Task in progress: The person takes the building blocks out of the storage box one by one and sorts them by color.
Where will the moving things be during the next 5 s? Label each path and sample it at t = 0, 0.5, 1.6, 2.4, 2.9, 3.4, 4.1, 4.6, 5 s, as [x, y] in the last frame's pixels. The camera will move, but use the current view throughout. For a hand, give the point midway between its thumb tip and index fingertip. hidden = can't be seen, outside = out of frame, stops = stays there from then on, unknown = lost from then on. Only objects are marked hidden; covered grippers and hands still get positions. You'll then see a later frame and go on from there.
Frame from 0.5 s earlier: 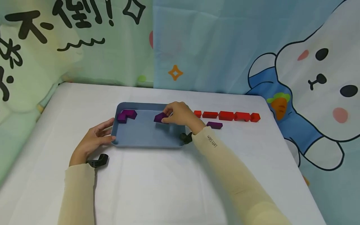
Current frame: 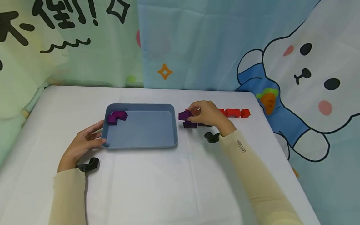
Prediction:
dark purple wedge block: [185, 116] [214, 116] [220, 122] stops
long purple tapered block: [120, 115] [120, 115] [120, 115] [120, 115] [120, 115] [120, 115] [125, 115] [145, 113] [168, 118]
right hand: [200, 116] [227, 117] [233, 121] [188, 107] [161, 109] [143, 112] [144, 113] [163, 112] [184, 117]

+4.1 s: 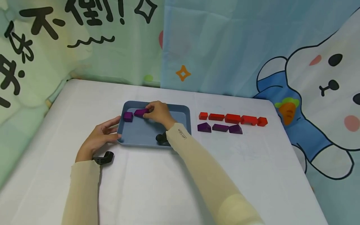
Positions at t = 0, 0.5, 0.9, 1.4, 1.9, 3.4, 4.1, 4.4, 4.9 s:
long purple tapered block: [141, 113] [161, 113] [184, 120] [219, 124] [244, 127] hidden [253, 131] stops
right hand: [159, 112] [179, 113] [200, 120] [234, 125] [259, 127] [241, 117] [188, 112] [171, 113] [149, 116]

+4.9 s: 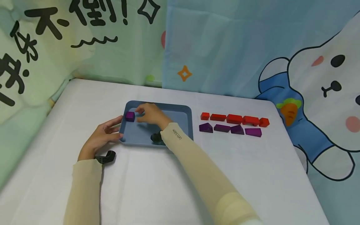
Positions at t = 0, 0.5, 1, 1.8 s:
small purple cube block: [130, 116] [132, 116] [159, 111] [218, 118]
right hand: [151, 116] [149, 115] [173, 112] [229, 119]

